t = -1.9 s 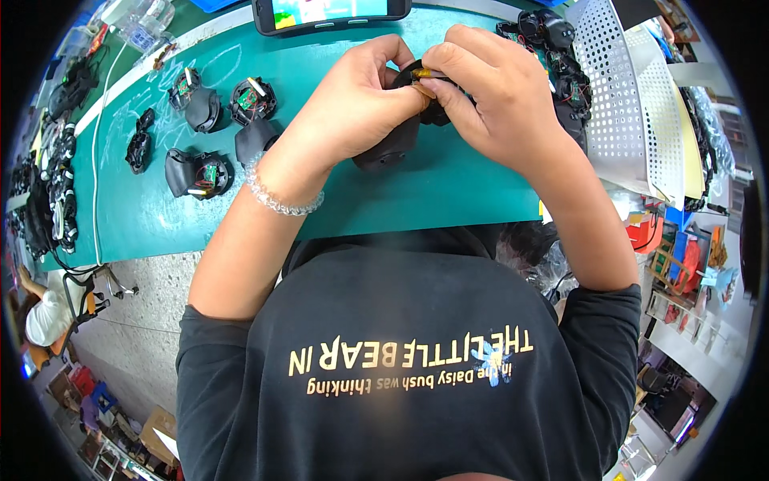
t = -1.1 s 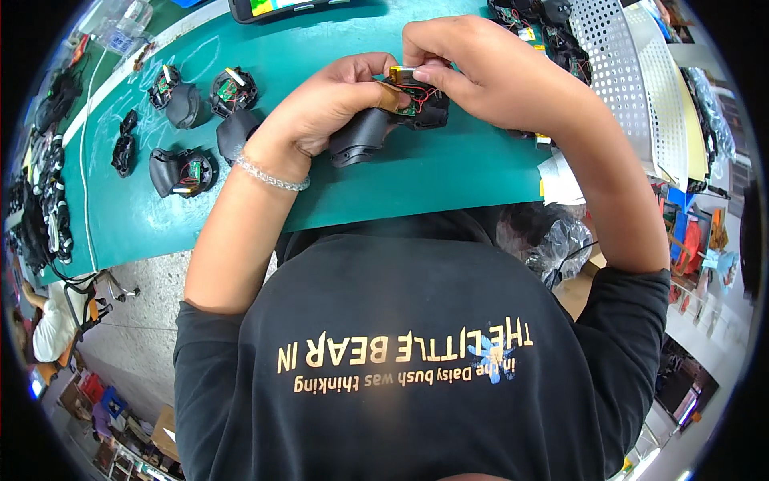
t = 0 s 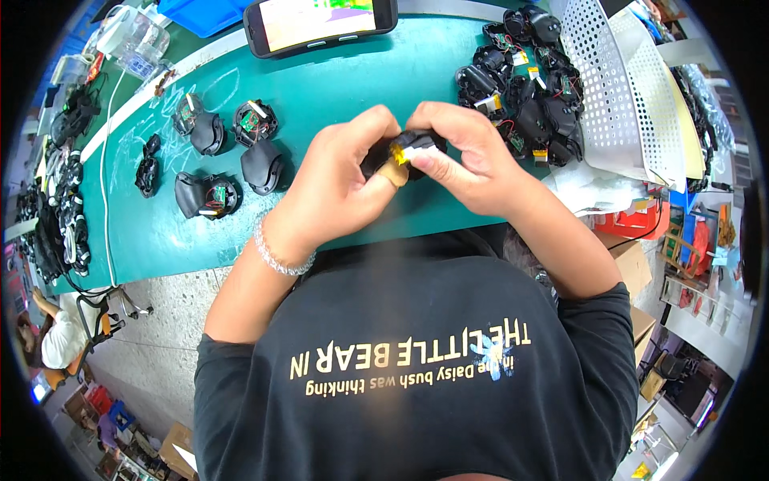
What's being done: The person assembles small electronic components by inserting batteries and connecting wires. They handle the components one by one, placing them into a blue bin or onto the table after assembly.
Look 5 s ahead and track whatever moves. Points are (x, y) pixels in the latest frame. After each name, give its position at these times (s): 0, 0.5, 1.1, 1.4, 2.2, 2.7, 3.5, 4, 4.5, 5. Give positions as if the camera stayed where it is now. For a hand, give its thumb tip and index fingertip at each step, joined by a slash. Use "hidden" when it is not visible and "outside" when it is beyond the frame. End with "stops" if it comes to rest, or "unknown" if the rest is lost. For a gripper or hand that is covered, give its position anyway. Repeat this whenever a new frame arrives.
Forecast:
black plastic housing with circuit board and battery: (411, 154) (305, 147) (225, 184) (248, 168) stops
black plastic housing with circuit board and battery: (478, 87) (478, 87) (478, 87) (478, 87) (476, 125) (430, 127) (454, 158) (449, 137) (422, 157) (425, 159)
small black foam pad: hidden hidden hidden hidden hidden (655, 9) (541, 162) (483, 176) (459, 123) (429, 126)
left hand: (398, 164)/(386, 148) (298, 151)/(301, 125) (209, 161)/(201, 128) (397, 109)/(396, 75) (455, 128)/(472, 100) (402, 135)/(424, 107) (441, 143)/(456, 142) (439, 149)/(436, 135) (428, 121)/(422, 119) (425, 121)/(419, 109)
right hand: (410, 157)/(416, 142) (566, 9)/outside (632, 55)/(628, 38) (565, 56)/(558, 37) (604, 18)/(598, 21) (662, 15)/outside (554, 159)/(542, 142) (496, 178)/(488, 151) (465, 128)/(465, 110) (440, 122)/(441, 123)

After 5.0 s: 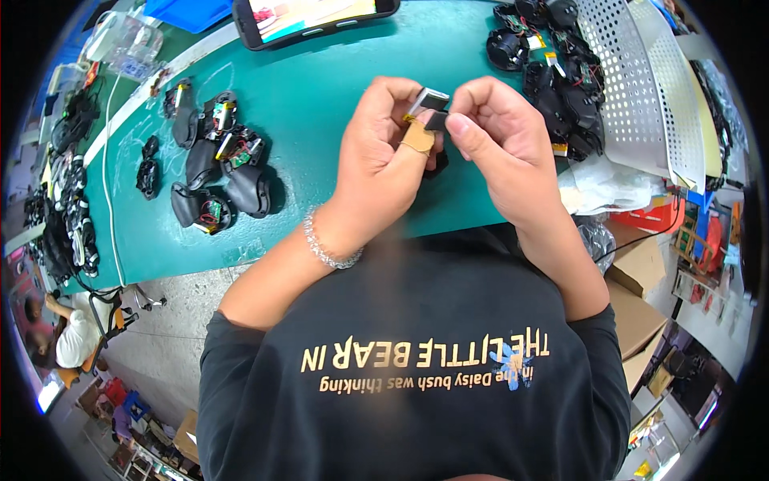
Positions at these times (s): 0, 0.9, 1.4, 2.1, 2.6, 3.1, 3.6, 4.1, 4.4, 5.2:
black plastic housing with circuit board and battery: (435, 159) (439, 151) hidden hidden hidden (429, 160) (449, 143) (467, 135) (466, 133) (428, 97)
small black foam pad: (439, 121) (440, 111) (440, 115) (459, 173) (468, 129) (481, 125) (493, 51) hidden hidden hidden
left hand: (435, 115)/(427, 102) (432, 124)/(425, 105) (427, 114)/(436, 105) (443, 161)/(451, 162) (448, 145)/(441, 124) (450, 145)/(436, 103) (458, 134)/(465, 122) (460, 105)/(452, 101) (460, 121)/(452, 92) (422, 78)/(401, 59)
right hand: (451, 118)/(453, 118) (445, 112)/(457, 111) (458, 117)/(469, 107) (476, 141)/(483, 142) (455, 145)/(469, 117) (467, 139)/(482, 111) (497, 51)/(484, 40) (520, 58)/(533, 49) (497, 48)/(493, 58) (438, 83)/(465, 63)

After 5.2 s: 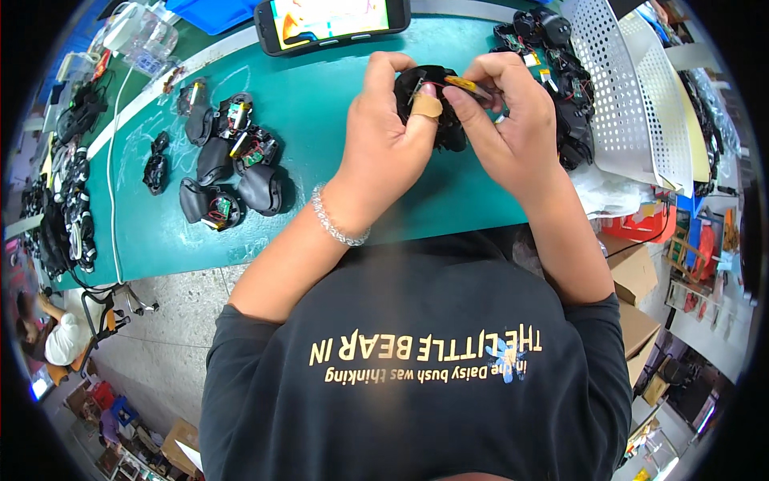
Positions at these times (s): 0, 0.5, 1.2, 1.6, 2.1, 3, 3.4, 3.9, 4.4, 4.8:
black plastic housing with circuit board and battery: (437, 106) (434, 106) (432, 111) (430, 112) (436, 110) (447, 132) (452, 122) (464, 133) (464, 125) (393, 136)
left hand: (431, 89)/(413, 72) (432, 93)/(415, 75) (418, 86)/(418, 75) (409, 90)/(413, 82) (419, 93)/(415, 80) (429, 143)/(423, 102) (432, 122)/(437, 93) (449, 131)/(453, 110) (422, 137)/(416, 94) (227, 215)/(207, 197)
right hand: (446, 94)/(470, 77) (447, 90)/(460, 77) (443, 76)/(447, 78) (435, 80)/(440, 84) (444, 84)/(446, 66) (452, 152)/(450, 111) (459, 138)/(456, 105) (451, 149)/(463, 115) (482, 94)/(460, 103) (382, 87)/(397, 117)

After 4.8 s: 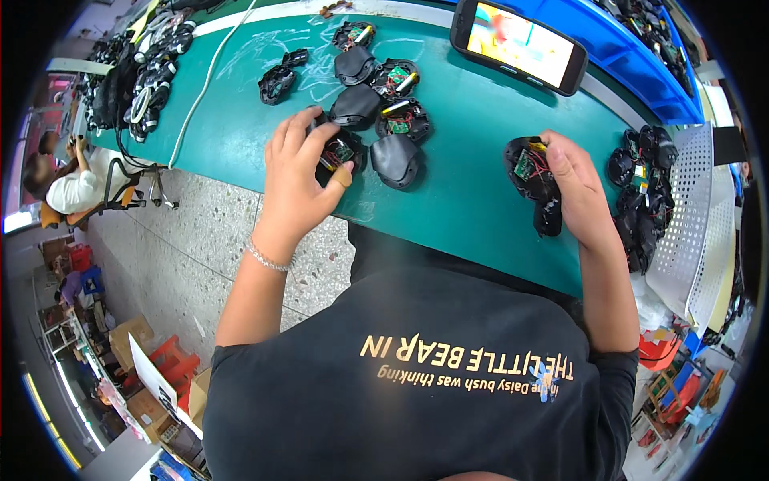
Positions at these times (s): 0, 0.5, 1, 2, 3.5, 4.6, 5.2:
black plastic housing with circuit board and battery: (336, 153) (351, 175) (349, 172) (349, 172) hidden hidden hidden
black plastic housing with circuit board and battery: (535, 180) (501, 161) (500, 162) (458, 161) (447, 159) hidden hidden
bunch of black plastic housings: hidden hidden hidden hidden (451, 215) (525, 255) (521, 250)
left hand: (341, 162)/(331, 135) (372, 153)/(366, 104) (372, 155)/(363, 117) (360, 87)/(357, 55) (384, 187)/(435, 189) (504, 253)/(536, 187) (391, 50)/(376, 17)
right hand: (550, 140)/(542, 166) (507, 123)/(507, 149) (509, 125)/(504, 151) (459, 143)/(464, 145) (466, 268)/(443, 170) (548, 256)/(495, 204) (561, 259)/(504, 218)

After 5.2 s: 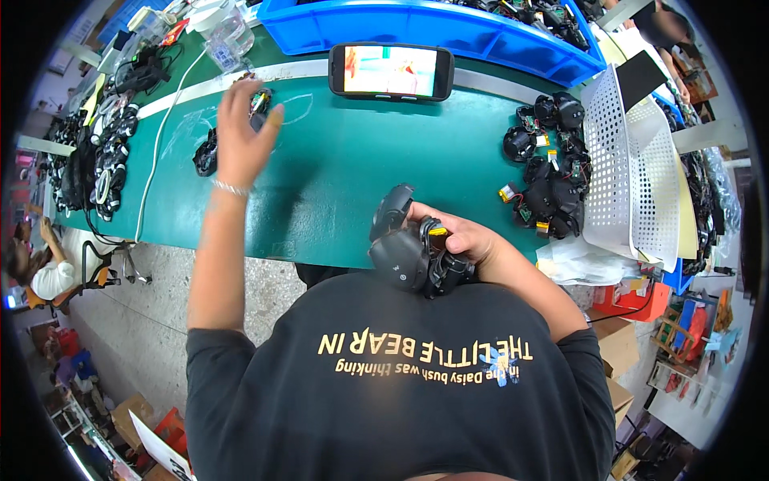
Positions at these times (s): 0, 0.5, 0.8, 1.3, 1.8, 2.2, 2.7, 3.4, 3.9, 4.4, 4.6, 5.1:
black plastic housing with circuit board and battery: (258, 108) (283, 123) (278, 156) (289, 155) (398, 227) (401, 243) hidden hidden hidden hidden hidden hidden
bunch of black plastic housings: (417, 249) (419, 244) (423, 241) (427, 240) (436, 240) (428, 254) (428, 257) (373, 289) (394, 252) (384, 249) (399, 228) (543, 48)
left hand: (284, 112)/(269, 86) (279, 142)/(278, 118) (275, 175)/(275, 161) (301, 177)/(304, 142) (412, 260)/(423, 201) (409, 295)/(419, 205) (386, 217)/(445, 209) (371, 255)/(451, 249) (390, 195)/(444, 227) (407, 189)/(431, 207) (418, 180)/(444, 184) (549, 2)/(575, 21)
right hand: (452, 245)/(401, 226) (452, 234)/(396, 219) (457, 227)/(400, 211) (464, 225)/(405, 206) (456, 225)/(424, 210) (461, 221)/(430, 217) (407, 315)/(413, 252) (445, 304)/(435, 283) (489, 197)/(486, 170) (421, 298)/(393, 257) (428, 270)/(418, 219) (565, 58)/(575, 14)

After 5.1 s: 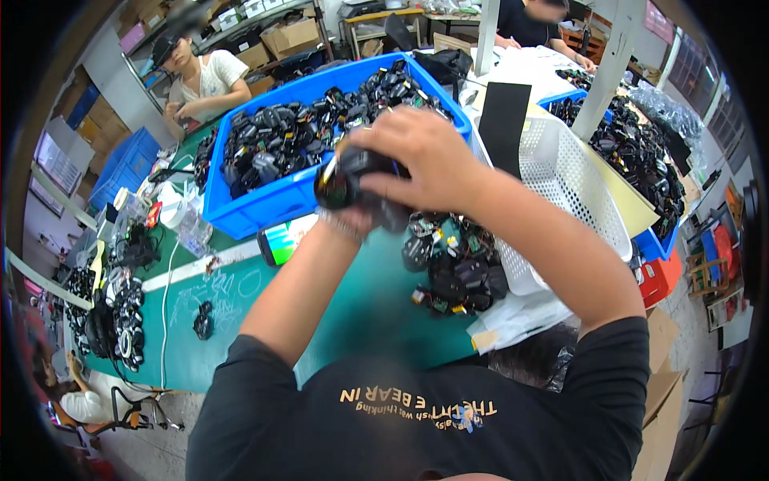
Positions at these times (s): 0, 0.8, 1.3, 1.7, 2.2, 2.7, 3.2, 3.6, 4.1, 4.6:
black plastic housing with circuit board and battery: (417, 253) (417, 253) (417, 253) (413, 255) (352, 303) (359, 313) (333, 319) (328, 320) (327, 313) (324, 313)
bunch of black plastic housings: (361, 183) (419, 112) hidden hidden hidden hidden hidden hidden hidden hidden
left hand: (356, 132)/(389, 126) (417, 117)/(405, 93) (418, 156)/(422, 126) (408, 271)/(415, 254) (349, 326)/(338, 309) (352, 331)/(352, 316) (326, 301)/(324, 300) (288, 289)/(291, 289) (315, 291)/(316, 272) (314, 294)/(314, 272)
right hand: (373, 184)/(359, 140) (438, 113)/(428, 92) (534, 218)/(528, 193) (470, 276)/(466, 262) (382, 323)/(379, 299) (370, 320)/(364, 310) (533, 183)/(527, 170) (504, 200)/(493, 177) (511, 190)/(505, 189) (522, 159)/(518, 155)

